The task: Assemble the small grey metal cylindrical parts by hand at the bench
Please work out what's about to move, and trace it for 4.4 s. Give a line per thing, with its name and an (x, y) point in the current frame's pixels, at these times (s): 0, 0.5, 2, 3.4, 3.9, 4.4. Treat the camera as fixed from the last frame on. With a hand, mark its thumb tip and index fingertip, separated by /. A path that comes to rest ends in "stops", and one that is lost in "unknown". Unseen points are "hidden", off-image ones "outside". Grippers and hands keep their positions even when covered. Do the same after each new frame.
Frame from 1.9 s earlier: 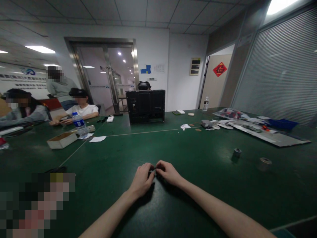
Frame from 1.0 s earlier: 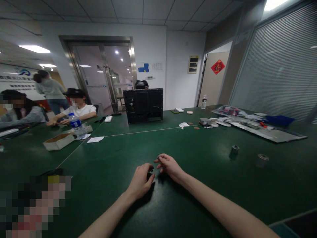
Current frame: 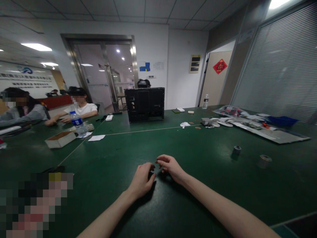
small grey metal cylinder with shiny end: (237, 151) (237, 151) (237, 151) (237, 151) (224, 146) (213, 141)
tiny metal insert: (157, 162) (160, 161) (216, 137) (262, 157) hidden hidden
right hand: (158, 162)/(157, 160) (160, 157)/(159, 159) (217, 139)/(216, 137) (265, 156)/(266, 157) (232, 149)/(230, 141) (213, 144)/(211, 140)

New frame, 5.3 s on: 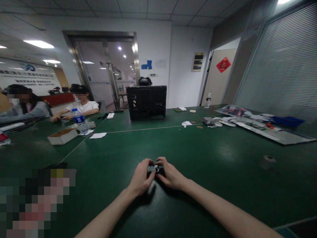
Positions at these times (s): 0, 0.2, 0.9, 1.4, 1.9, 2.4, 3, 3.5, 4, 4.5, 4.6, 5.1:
small grey metal cylinder with shiny end: (156, 170) (156, 168) stops
right hand: (159, 176)/(156, 161) (159, 174)/(156, 164) (159, 165)/(158, 160) (157, 177)/(155, 160) (158, 169)/(155, 160) (159, 164)/(155, 161) (159, 169)/(155, 156) (158, 174)/(156, 157) (157, 177)/(154, 160) (156, 173)/(154, 161) (156, 171)/(154, 162) (157, 171)/(153, 164)

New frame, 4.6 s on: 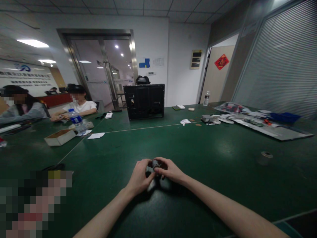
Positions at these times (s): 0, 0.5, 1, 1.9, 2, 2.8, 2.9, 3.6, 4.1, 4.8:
right hand: (155, 171)/(153, 161) (156, 170)/(152, 164) (156, 170)/(153, 161) (157, 175)/(153, 158) (158, 174)/(153, 158) (159, 172)/(156, 155) (159, 173)/(155, 155) (161, 174)/(151, 163) (158, 173)/(152, 161) (157, 170)/(155, 164)

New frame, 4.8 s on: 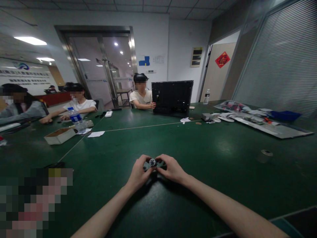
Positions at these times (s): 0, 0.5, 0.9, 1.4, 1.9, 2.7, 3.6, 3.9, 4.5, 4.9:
small grey metal cylinder with shiny end: (153, 163) (153, 164) (153, 164) (153, 167) (152, 164) (153, 163) (230, 146) (239, 143) stops
left hand: (153, 167)/(153, 162) (154, 167)/(153, 163) (153, 167)/(154, 163) (155, 171)/(155, 167) (154, 168)/(153, 164) (150, 160)/(152, 162) stops

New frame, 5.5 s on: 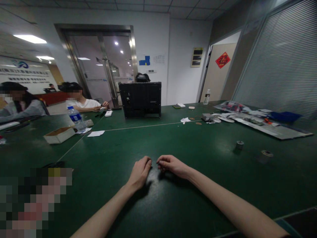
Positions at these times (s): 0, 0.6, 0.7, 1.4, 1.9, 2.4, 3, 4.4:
larger grey hollow metal cylinder: (265, 157) (265, 157) (265, 157) (265, 157) (265, 157) (265, 157) (265, 157) (227, 134)
tiny metal insert: (158, 163) (157, 166) (157, 166) (159, 161) (230, 131) hidden hidden hidden
right hand: (160, 163)/(157, 163) (160, 161)/(160, 161) (160, 161)/(160, 161) (159, 161)/(158, 159) (228, 132)/(227, 131) (240, 140)/(240, 139) (239, 140)/(240, 140) (218, 138)/(222, 134)

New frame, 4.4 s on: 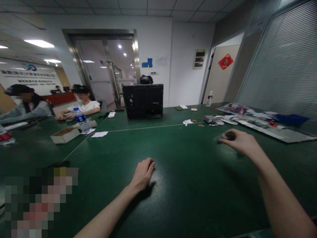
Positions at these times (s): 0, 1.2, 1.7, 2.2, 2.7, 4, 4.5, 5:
larger grey hollow metal cylinder: (230, 137) (157, 169) (157, 168) (159, 166) (156, 164) stops
left hand: (154, 163)/(156, 167) (154, 163)/(157, 167) (156, 165)/(158, 165) (159, 168)/(158, 165) (154, 162)/(155, 169) (157, 166)/(156, 172) (159, 168)/(157, 171) (161, 171)/(158, 169)
right hand: (221, 141)/(225, 137) (156, 176)/(154, 164) (156, 165)/(155, 161) (158, 160)/(156, 160) (158, 167)/(154, 161) (160, 160)/(157, 164) (160, 159)/(156, 160) (159, 166)/(156, 156)

